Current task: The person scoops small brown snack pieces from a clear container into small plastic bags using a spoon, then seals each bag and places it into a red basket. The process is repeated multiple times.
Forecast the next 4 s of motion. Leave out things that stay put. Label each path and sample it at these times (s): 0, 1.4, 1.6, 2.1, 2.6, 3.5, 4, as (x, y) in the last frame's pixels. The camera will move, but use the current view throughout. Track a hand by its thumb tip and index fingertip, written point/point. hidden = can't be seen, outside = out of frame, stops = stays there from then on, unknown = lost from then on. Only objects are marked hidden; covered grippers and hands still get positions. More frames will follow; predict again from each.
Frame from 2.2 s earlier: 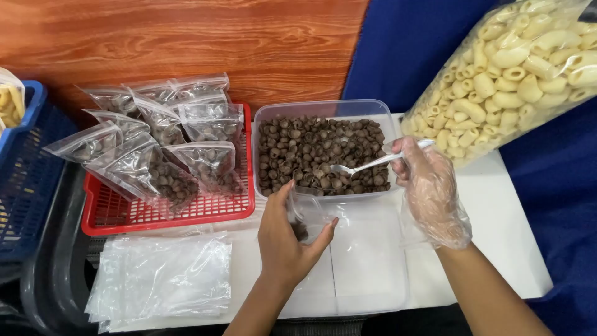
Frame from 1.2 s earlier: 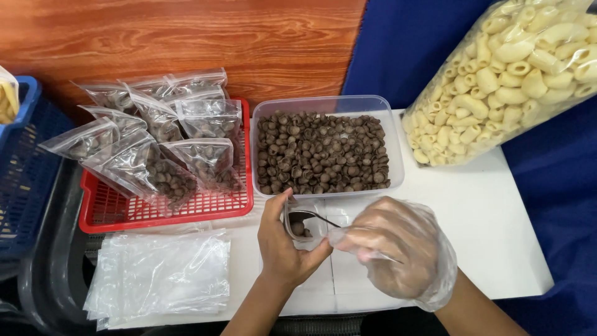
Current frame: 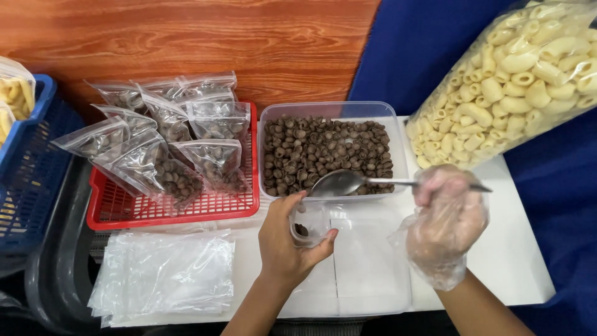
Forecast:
metal spoon: (387, 181) (362, 162) (366, 161) (377, 177) (332, 218) (399, 190) (376, 171)
left hand: (334, 231)/(303, 195) (331, 218)/(294, 184) (331, 217)/(295, 183) (338, 216)/(302, 180) (337, 230)/(304, 190) (338, 231)/(299, 193) (338, 229)/(300, 195)
right hand: (471, 187)/(431, 191) (391, 145)/(371, 157) (402, 145)/(381, 159) (422, 153)/(402, 176) (353, 225)/(344, 226) (424, 239)/(461, 198) (399, 151)/(399, 182)

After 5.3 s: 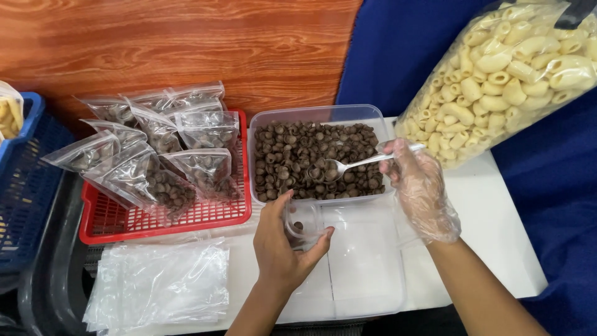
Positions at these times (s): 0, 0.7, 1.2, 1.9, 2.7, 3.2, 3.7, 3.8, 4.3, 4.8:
metal spoon: (368, 161) (325, 222) (319, 237) (358, 156) (331, 174) (335, 177) (353, 164) (357, 163) (365, 180) (324, 222)
left hand: (330, 229)/(291, 194) (332, 235)/(295, 197) (337, 244)/(295, 203) (322, 229)/(279, 197) (319, 231)/(278, 199) (320, 229)/(278, 197) (322, 228)/(281, 195) (322, 226)/(282, 194) (329, 224)/(288, 190) (326, 231)/(284, 196)
right hand: (401, 139)/(383, 153) (347, 233)/(336, 233) (346, 250)/(331, 248) (391, 162)/(371, 162) (353, 160)/(338, 170) (357, 156)/(341, 172) (384, 145)/(367, 159) (388, 142)/(373, 157) (406, 152)/(385, 175) (349, 240)/(334, 232)

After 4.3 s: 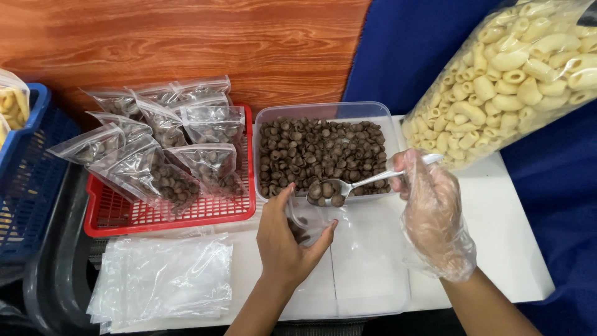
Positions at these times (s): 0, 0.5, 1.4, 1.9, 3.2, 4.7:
metal spoon: (371, 179) (330, 221) (344, 219) (349, 160) (367, 160) (338, 224)
left hand: (334, 222)/(292, 187) (331, 230)/(288, 193) (327, 227)/(285, 194) (323, 226)/(281, 194) (329, 221)/(290, 187) (326, 224)/(281, 192)
right hand: (415, 152)/(392, 174) (356, 240)/(340, 232) (376, 243)/(374, 233) (371, 156)/(359, 170) (400, 142)/(382, 152) (376, 245)/(364, 239)

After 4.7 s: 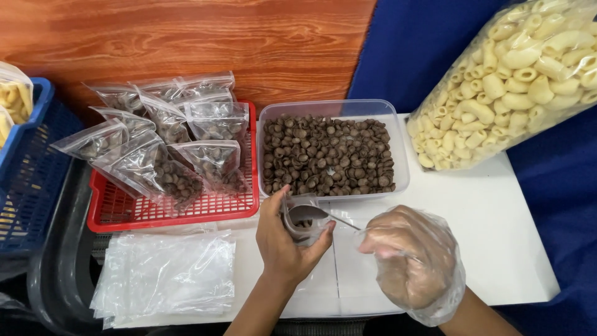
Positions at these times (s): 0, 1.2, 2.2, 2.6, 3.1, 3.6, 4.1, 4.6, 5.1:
metal spoon: (345, 223) (344, 175) (372, 183) (363, 176) (338, 167) (338, 170) (345, 165) (369, 166) (360, 170)
small clear zip bag of brown snacks: (304, 223) (299, 218) (304, 216) (299, 215) (277, 216) (278, 216) (283, 214) (290, 208) (289, 211)
left hand: (331, 222)/(286, 189) (328, 219)/(282, 188) (331, 216)/(287, 184) (330, 216)/(284, 186) (309, 215)/(257, 187) (310, 214)/(258, 187) (313, 213)/(263, 186) (320, 209)/(273, 180) (322, 212)/(271, 187)
right hand: (383, 244)/(371, 239) (365, 165)/(349, 174) (416, 175)/(393, 201) (415, 192)/(392, 194) (354, 170)/(342, 165) (355, 167)/(342, 166) (371, 156)/(354, 157) (417, 161)/(391, 170) (399, 188)/(382, 185)

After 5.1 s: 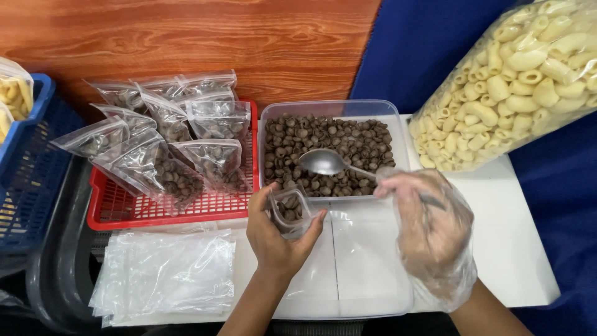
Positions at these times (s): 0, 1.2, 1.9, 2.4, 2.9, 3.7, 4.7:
metal spoon: (362, 172) (351, 192) stops
small clear zip bag of brown snacks: (290, 211) (325, 254) (327, 287) (323, 270) (324, 287) (328, 269) (326, 285)
left hand: (323, 212)/(272, 187) (359, 261)/(325, 177) (349, 222)/(358, 241) (314, 226)/(327, 209) (325, 237)/(347, 220) (358, 271)/(346, 254) (358, 271)/(350, 265)
right hand: (402, 190)/(384, 187) (358, 244)/(345, 233) (353, 232)/(340, 234) (329, 240)/(325, 210) (341, 255)/(336, 242) (350, 246)/(353, 250) (361, 253)/(329, 251)

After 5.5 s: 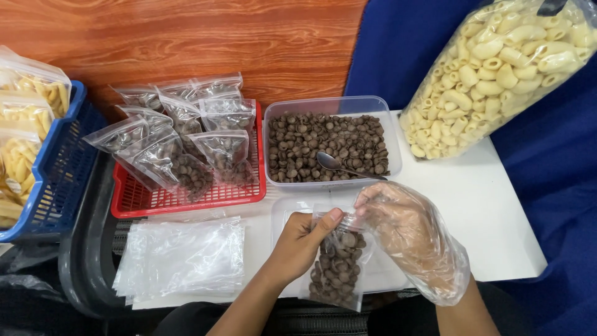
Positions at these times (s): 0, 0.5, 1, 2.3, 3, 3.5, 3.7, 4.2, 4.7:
small clear zip bag of brown snacks: (338, 260) (324, 265) (327, 257) (322, 251) (330, 243) (324, 248) (326, 257) (334, 248) (330, 254)
left hand: (338, 214)/(307, 240) (334, 217)/(310, 250) (336, 213)/(313, 247) (331, 209)/(297, 238) (336, 218)/(341, 209) (331, 214)/(336, 209) (331, 217)/(337, 213) (323, 212)/(333, 217) (325, 216)/(337, 219)
right hand: (356, 219)/(356, 210) (339, 231)/(329, 236) (352, 219)/(346, 222) (350, 223)/(344, 211) (346, 209)/(349, 184) (337, 207)/(368, 154) (338, 211)/(356, 168) (343, 208)/(363, 168) (334, 217)/(342, 176)

